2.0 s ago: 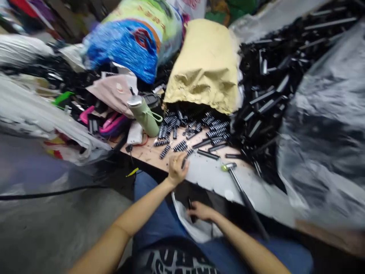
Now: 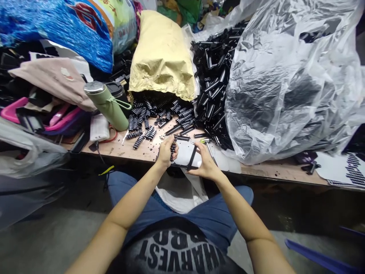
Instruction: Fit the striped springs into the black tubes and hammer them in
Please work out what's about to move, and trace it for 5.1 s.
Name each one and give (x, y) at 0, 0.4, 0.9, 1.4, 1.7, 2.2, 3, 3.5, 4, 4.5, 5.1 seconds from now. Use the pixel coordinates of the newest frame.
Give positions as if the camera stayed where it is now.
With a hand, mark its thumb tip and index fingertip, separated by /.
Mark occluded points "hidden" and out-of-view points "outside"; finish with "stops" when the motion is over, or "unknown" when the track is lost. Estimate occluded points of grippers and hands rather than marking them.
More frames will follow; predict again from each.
hammer with yellow-green head: (210, 151) (210, 151) (210, 151) (210, 154) (219, 153) (188, 160) (208, 152) (218, 160) stops
striped spring: (173, 149) (181, 155) (184, 157) hidden hidden hidden hidden hidden hidden hidden hidden
black tube: (192, 157) (185, 153) (186, 156) (189, 153) (189, 152) (181, 155) hidden hidden hidden hidden hidden
black tube: hidden hidden hidden hidden hidden hidden hidden (191, 142) (192, 158) (188, 154) (188, 153)
striped spring: hidden hidden hidden hidden hidden hidden hidden hidden hidden (174, 141) (183, 155)
left hand: (175, 135)/(179, 134) (186, 141)/(187, 142) (188, 143)/(191, 146) (186, 156)/(192, 151) (183, 153)/(189, 150) (193, 165)/(195, 152) (179, 130)/(179, 130) (190, 148)/(192, 144) (173, 113)/(171, 107) (179, 127)/(183, 128) (189, 140)/(190, 144)
right hand: (186, 171)/(194, 141) (183, 166)/(185, 138) (184, 167)/(187, 141) (205, 161)/(210, 153) (216, 163)/(215, 164) (192, 168)/(194, 169) (206, 153)/(208, 151) (196, 139)/(186, 137) (185, 168)/(193, 148) (181, 166)/(191, 140) (182, 168)/(189, 138)

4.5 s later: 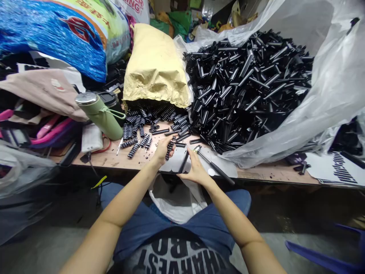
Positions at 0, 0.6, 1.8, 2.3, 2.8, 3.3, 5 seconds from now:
hammer with yellow-green head: (214, 165) (214, 165) (207, 160) (198, 160) (205, 160) (219, 159) (219, 159)
black tube: (184, 161) (184, 160) (176, 161) (190, 166) hidden hidden hidden
striped spring: (170, 148) (179, 163) hidden hidden hidden hidden hidden
black tube: (160, 132) (160, 132) (160, 132) (160, 132) (163, 127) (193, 165) (187, 162)
left hand: (174, 135)/(178, 135) (184, 147)/(186, 151) (193, 172)/(191, 157) (189, 168)/(191, 165) (166, 133)/(167, 136) (196, 159)/(196, 161) (184, 146)/(187, 148)
right hand: (178, 174)/(186, 147) (178, 176)/(184, 146) (207, 168)/(204, 173) (199, 166)/(201, 171) (199, 162)/(204, 154) (188, 173)/(197, 150) (181, 176)/(187, 145)

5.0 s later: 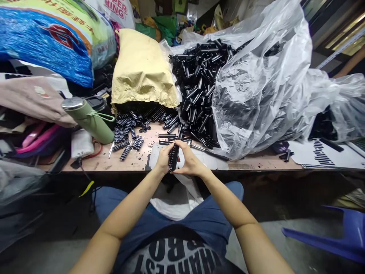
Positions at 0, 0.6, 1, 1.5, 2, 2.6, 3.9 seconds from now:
hammer with yellow-green head: (208, 152) (208, 152) (203, 150) (193, 155) (186, 153) (206, 156) (206, 156)
black tube: (167, 142) (167, 142) (167, 142) (167, 142) (167, 142) (170, 139) (188, 157)
left hand: (174, 143)/(177, 145) (179, 151)/(179, 148) (175, 159)/(180, 154) (180, 160)/(182, 152) (181, 160)/(184, 156) (172, 143)/(172, 145) (169, 149)/(163, 140)
right hand: (172, 172)/(175, 141) (171, 168)/(176, 144) (200, 151)/(201, 150) (193, 158)/(194, 163) (186, 156)/(188, 160) (180, 153)/(185, 138) (184, 164)/(189, 146)

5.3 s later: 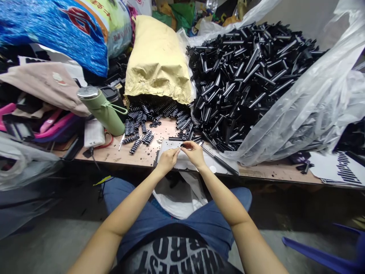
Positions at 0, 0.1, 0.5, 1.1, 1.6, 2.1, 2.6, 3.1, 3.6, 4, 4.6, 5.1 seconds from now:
striped spring: (176, 152) (176, 152) (173, 148) (173, 149) (171, 148) (145, 146) (146, 146) (150, 143) (151, 144) (143, 146) (158, 146) (166, 146)
left hand: (179, 152)/(182, 149) (179, 152)/(181, 150) (175, 148)/(178, 143) (177, 148)/(178, 145) (175, 148)/(176, 142) (150, 140)/(152, 141) (150, 142)/(153, 141) (154, 142)/(154, 138) (154, 143)/(154, 136) (149, 142)/(151, 143) (163, 146)/(163, 139) (171, 143)/(171, 141)
right hand: (181, 147)/(182, 144) (181, 148)/(182, 144) (181, 147)/(177, 143) (181, 140)/(182, 138) (178, 146)/(176, 142) (161, 124)/(159, 122) (160, 129)/(160, 128) (156, 137)/(155, 134) (156, 141)/(154, 139) (157, 129)/(155, 130) (164, 143)/(162, 141) (176, 136)/(174, 135)

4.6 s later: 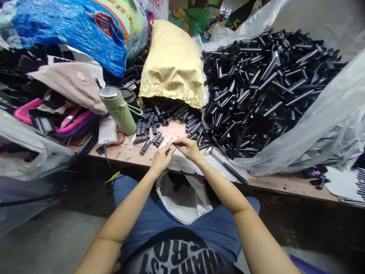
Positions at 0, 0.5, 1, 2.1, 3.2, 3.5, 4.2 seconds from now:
striped spring: (169, 149) (176, 149) (173, 142) (181, 153) (178, 147) (176, 146) (181, 148)
left hand: (174, 149)/(174, 142) (182, 147)/(181, 145) (176, 140)/(175, 138) (185, 152)/(186, 145) (182, 147)/(181, 140) (178, 145)/(178, 141) (185, 147)/(185, 142)
right hand: (175, 147)/(173, 144) (186, 140)/(184, 138) (190, 137)/(190, 139) (186, 147)/(184, 149) (190, 145)/(185, 140) (187, 140)/(186, 140) (187, 141)/(186, 143)

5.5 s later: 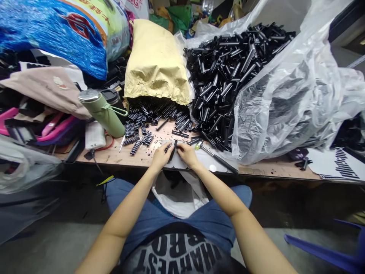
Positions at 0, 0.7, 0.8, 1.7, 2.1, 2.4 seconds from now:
striped spring: (168, 148) (177, 150) (179, 155) (190, 157) (178, 152) (175, 147)
left hand: (172, 146)/(172, 142) (181, 149)/(181, 144) (185, 154)/(185, 148) (191, 160)/(191, 151) (182, 152)/(183, 146) (178, 149)/(177, 144)
right hand: (178, 149)/(176, 146) (190, 156)/(190, 152) (191, 154)/(191, 151) (191, 154)/(191, 154) (186, 145)/(183, 143) (181, 145)/(178, 146)

